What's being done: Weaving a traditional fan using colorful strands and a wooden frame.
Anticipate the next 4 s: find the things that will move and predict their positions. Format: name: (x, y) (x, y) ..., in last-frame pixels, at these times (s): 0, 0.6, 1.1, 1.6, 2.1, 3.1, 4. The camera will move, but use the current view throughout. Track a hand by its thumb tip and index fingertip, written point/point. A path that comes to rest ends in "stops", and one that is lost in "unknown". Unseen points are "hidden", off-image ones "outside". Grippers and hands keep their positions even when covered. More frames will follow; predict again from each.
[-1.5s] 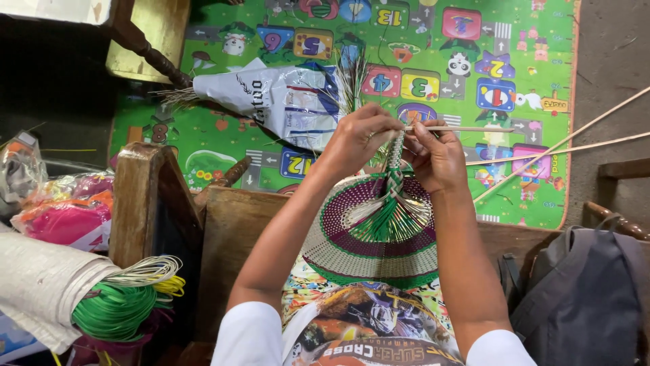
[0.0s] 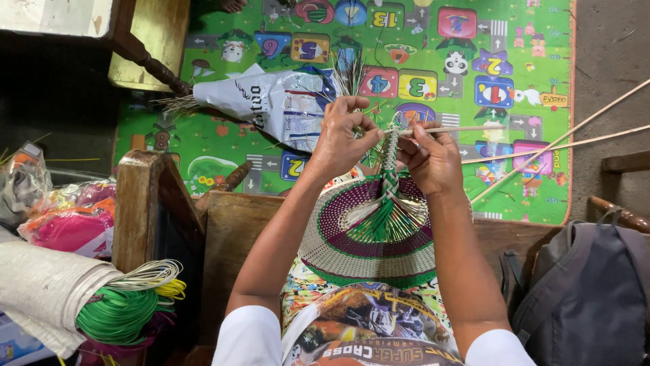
woven green, purple and cream fan: (378, 226) (379, 228) (379, 228) (382, 228) (381, 228) (354, 225) (366, 234)
short thin wooden stick: (452, 129) (446, 118) (433, 109) (442, 104) (479, 106) (469, 128) (474, 151)
left hand: (380, 134)/(373, 136) (379, 133)/(373, 138) (386, 134)/(372, 135) (396, 130)/(383, 121) (392, 135)/(382, 125) (389, 123)/(376, 111) (398, 161)/(409, 128)
right hand: (419, 128)/(422, 128) (417, 137)/(415, 129) (406, 136)/(402, 129) (408, 128)/(407, 129) (441, 122)/(438, 123) (428, 130)/(428, 129) (438, 150)/(439, 146)

